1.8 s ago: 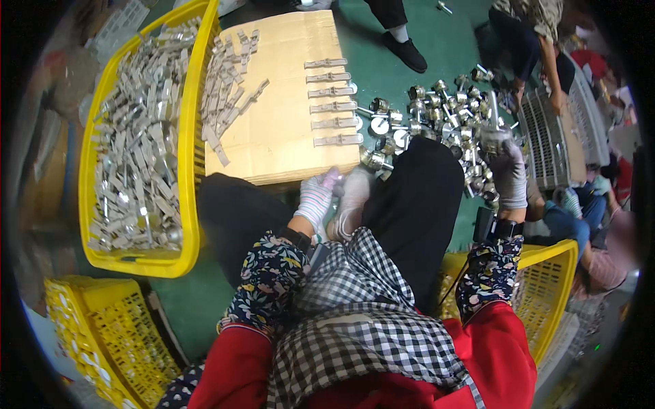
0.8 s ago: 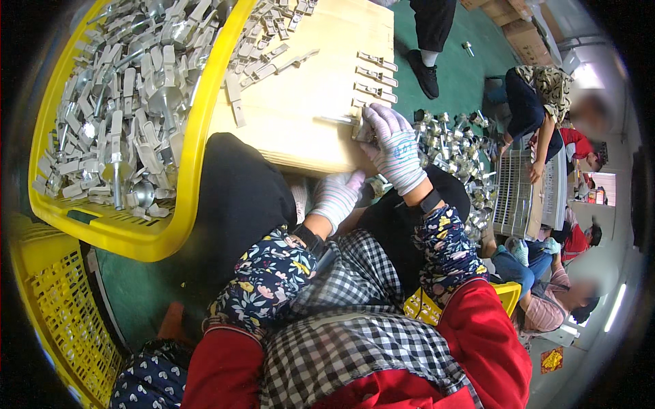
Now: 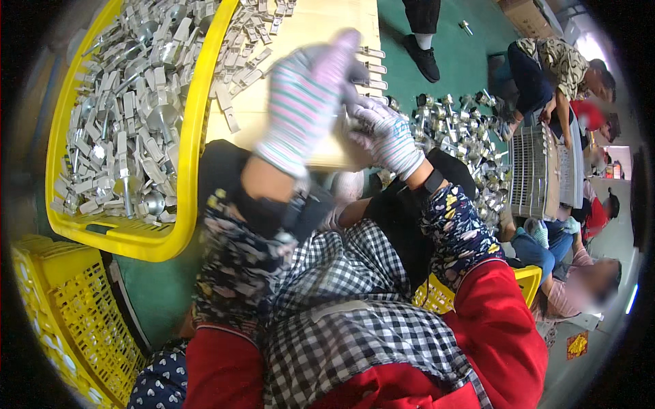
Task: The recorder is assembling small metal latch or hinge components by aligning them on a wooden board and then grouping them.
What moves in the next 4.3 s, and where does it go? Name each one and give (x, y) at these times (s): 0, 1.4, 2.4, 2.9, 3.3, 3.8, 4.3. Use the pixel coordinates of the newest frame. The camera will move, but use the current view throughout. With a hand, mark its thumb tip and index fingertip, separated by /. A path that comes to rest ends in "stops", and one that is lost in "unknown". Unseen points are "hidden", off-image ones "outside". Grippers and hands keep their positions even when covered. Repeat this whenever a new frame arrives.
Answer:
round metal hub with stem: (353, 125) (355, 87) (355, 84) (358, 84) (359, 70) (359, 60) (351, 55)
left hand: (364, 56)/(359, 63) (344, 78)/(339, 79) (353, 69)/(349, 72) (356, 57)/(338, 81) (331, 20)/(319, 58) (365, 51)/(351, 66) (350, 34)/(340, 56)
right hand: (355, 133)/(353, 109) (361, 80)/(367, 66) (353, 88)/(364, 58) (361, 92)/(365, 62) (365, 92)/(367, 60) (362, 85)/(362, 55) (363, 63)/(367, 41)

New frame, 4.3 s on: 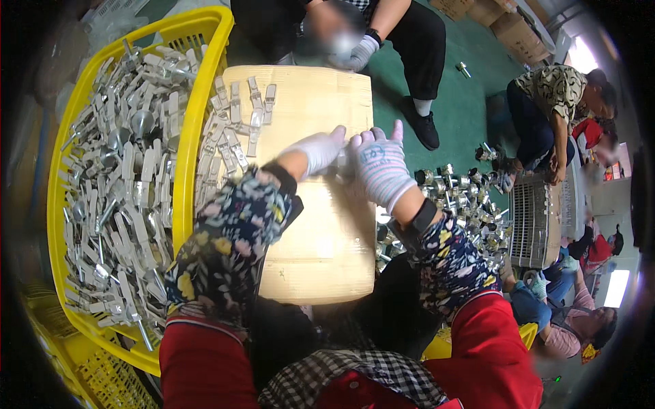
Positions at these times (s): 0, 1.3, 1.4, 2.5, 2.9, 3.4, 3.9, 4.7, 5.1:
round metal hub with stem: (345, 162) (336, 188) (336, 198) (333, 202) (339, 183) (337, 139) (341, 108) (346, 103) (348, 100)
left hand: (343, 135)/(333, 157) (334, 162)/(323, 173) (334, 173)/(322, 183) (329, 180)/(320, 186) (336, 167)/(325, 170) (332, 121)/(324, 134) (339, 85)/(328, 106) (351, 100)/(338, 112) (350, 80)/(339, 89)
right hand: (358, 176)/(362, 144) (342, 200)/(344, 173) (341, 211)/(344, 183) (343, 218)/(350, 181) (352, 197)/(360, 171) (345, 155)/(349, 125) (350, 113)/(352, 86) (354, 122)/(361, 98) (354, 111)/(359, 86)

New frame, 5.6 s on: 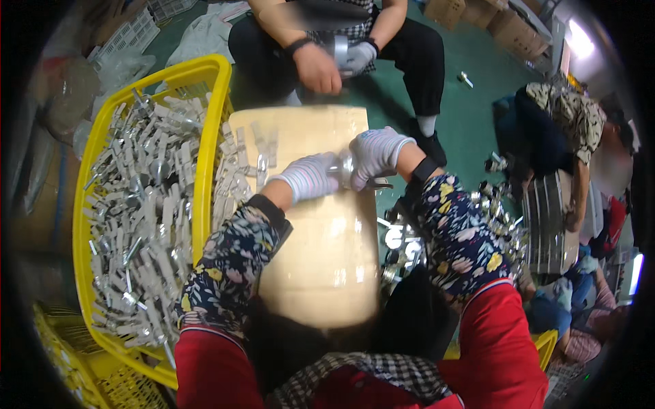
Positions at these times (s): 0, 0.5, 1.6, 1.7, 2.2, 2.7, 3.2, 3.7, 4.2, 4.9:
round metal hub with stem: (346, 168) (346, 287) (329, 381) (329, 360) (394, 408) outside outside outside (381, 357) (175, 297)
left hand: (336, 168)/(331, 164) (333, 319)/(325, 309) (323, 396)/(341, 376) (321, 382)/(312, 356) outside/(389, 400) outside/(368, 381) (334, 405)/(355, 364) outside/(370, 359) (364, 367)/(386, 338) (197, 318)/(205, 313)
right hand: (361, 188)/(368, 169) (457, 259)/(374, 237) (374, 348)/(388, 288) (394, 337)/(384, 283) outside/(373, 408) outside outside outside/(395, 396) (417, 388)/(378, 340) (340, 314)/(326, 308)

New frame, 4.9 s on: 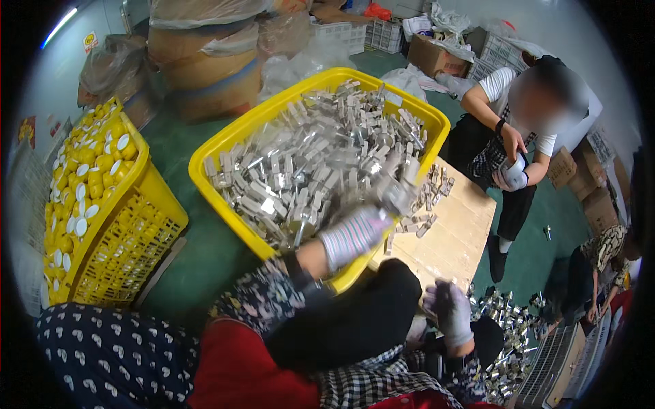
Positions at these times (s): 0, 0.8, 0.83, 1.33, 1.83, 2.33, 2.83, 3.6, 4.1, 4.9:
round metal hub with stem: (393, 196) (387, 160) (391, 159) hidden hidden hidden hidden hidden hidden hidden
flat grey metal latch clip: hidden hidden hidden hidden hidden hidden hidden (416, 232) (410, 228) (473, 297)
left hand: (397, 217)/(394, 222) (384, 174)/(372, 166) (394, 188)/(383, 177) (483, 206)/(469, 210) (484, 166)/(471, 179) (497, 169)/(480, 180) (488, 201)/(480, 198) (423, 309)/(423, 314) (407, 323)/(415, 320) (424, 310)/(420, 316)
right hand: (455, 283)/(439, 283) (434, 327)/(426, 323) (436, 328)/(429, 324) (479, 363)/(473, 355) (483, 358)/(477, 355) (481, 354)/(472, 352) (482, 355)/(477, 351) (457, 286)/(455, 282) (420, 230)/(427, 235) (469, 301)/(465, 297)

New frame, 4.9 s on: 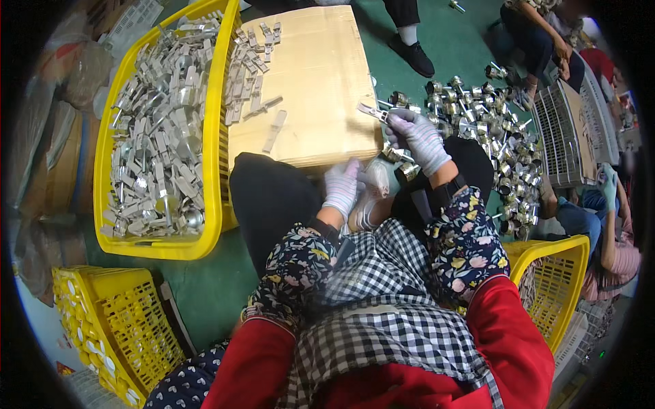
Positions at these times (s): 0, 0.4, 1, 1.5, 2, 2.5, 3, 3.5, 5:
flat grey metal latch clip: (376, 113) (361, 127) stops
flat grey metal latch clip: (274, 132) (274, 132) (274, 132) (274, 132) (274, 132) (311, 108) (355, 113) stops
flat grey metal latch clip: (263, 107) (263, 107) (263, 107) (263, 107) (263, 107) (263, 107) (263, 107) (263, 107) (333, 81)
left hand: (357, 160)/(360, 168) (361, 161)/(364, 169) (362, 161)/(366, 169) (363, 160)/(368, 168) (366, 173)/(369, 161) (364, 163)/(371, 167) (362, 163)/(365, 169) (359, 162)/(365, 170) (372, 167)/(376, 174)
right hand: (392, 117)/(387, 116) (374, 121)/(371, 124) (372, 123)/(371, 126) (375, 127)/(387, 126) (299, 121)/(301, 109) (332, 113)/(330, 102) (369, 110)/(371, 109) (367, 113)/(370, 112) (341, 89)/(343, 84)

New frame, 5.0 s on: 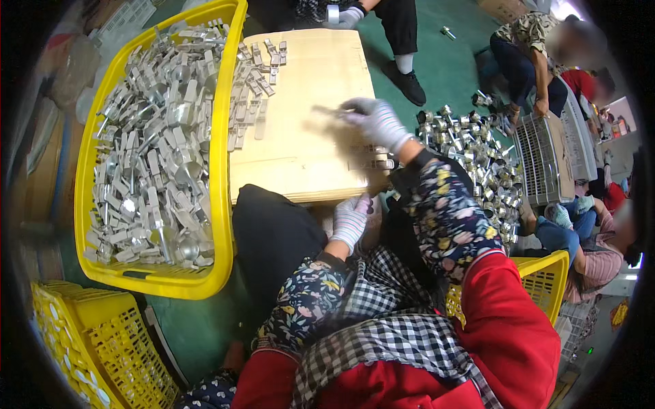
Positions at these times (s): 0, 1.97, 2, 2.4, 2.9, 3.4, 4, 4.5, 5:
flat grey metal latch clip: (334, 113) hidden hidden (354, 135) stops
flat grey metal latch clip: hidden hidden hidden hidden hidden (278, 128) (343, 119) stops
bunch of grey latch clips: (246, 121) (246, 121) (246, 121) (235, 127) (266, 134) stops
left hand: (364, 197)/(367, 203) (363, 199)/(362, 202) (363, 203)/(360, 202) (372, 219)/(366, 213) (368, 203)/(359, 205) (342, 205)/(347, 201) (355, 199)/(357, 207) stops
right hand: (339, 122)/(340, 116) (318, 117)/(318, 97) (293, 126)/(291, 106) (235, 166)/(223, 139) (314, 107)/(312, 106) (286, 142)/(289, 134) (356, 116)/(356, 115) stops

